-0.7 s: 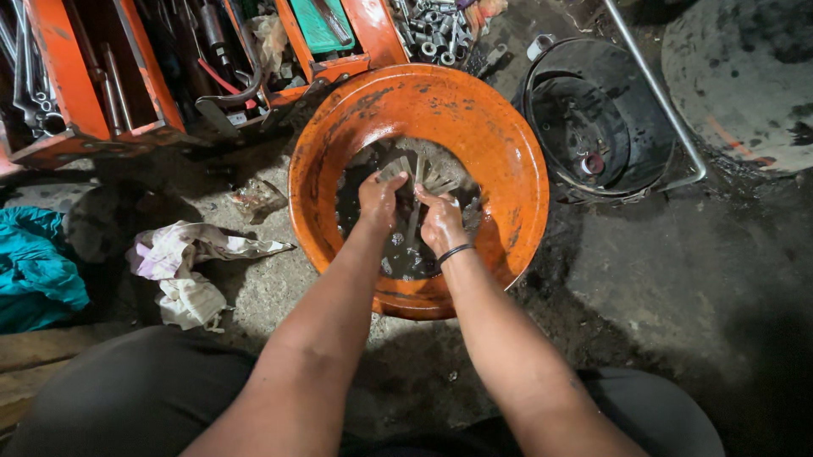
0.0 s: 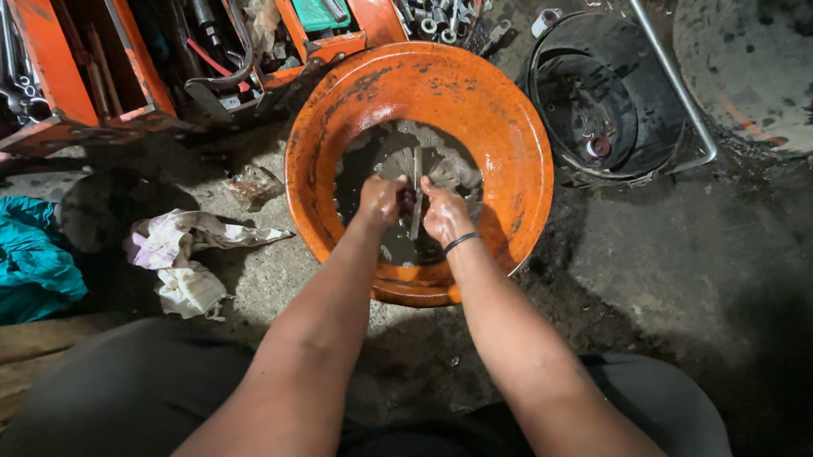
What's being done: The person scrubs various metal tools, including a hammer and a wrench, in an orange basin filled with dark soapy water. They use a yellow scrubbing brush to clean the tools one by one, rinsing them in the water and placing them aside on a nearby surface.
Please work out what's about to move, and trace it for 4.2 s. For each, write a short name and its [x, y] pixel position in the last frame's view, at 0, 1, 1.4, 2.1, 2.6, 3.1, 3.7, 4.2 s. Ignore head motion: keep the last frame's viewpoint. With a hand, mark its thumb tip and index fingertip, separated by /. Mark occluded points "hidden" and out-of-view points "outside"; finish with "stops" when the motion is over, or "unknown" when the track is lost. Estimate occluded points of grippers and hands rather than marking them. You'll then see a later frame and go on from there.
fanned set of thin metal blades (feeler gauge): [420, 182] [429, 201] [422, 196] [450, 197] [435, 196] [436, 190] [427, 200] [432, 194]
left hand: [405, 176]/[404, 176] [381, 195]/[380, 203] [381, 197]/[381, 206] [385, 203]/[375, 202] [400, 214]/[389, 176] [401, 213]/[394, 176] [399, 212]/[389, 180] [396, 214]/[377, 180]
right hand: [423, 178]/[417, 180] [436, 197]/[432, 203] [429, 198]/[430, 202] [444, 200]/[440, 201] [434, 201]/[440, 209] [442, 199]/[440, 203] [428, 192]/[429, 202] [426, 205]/[428, 210]

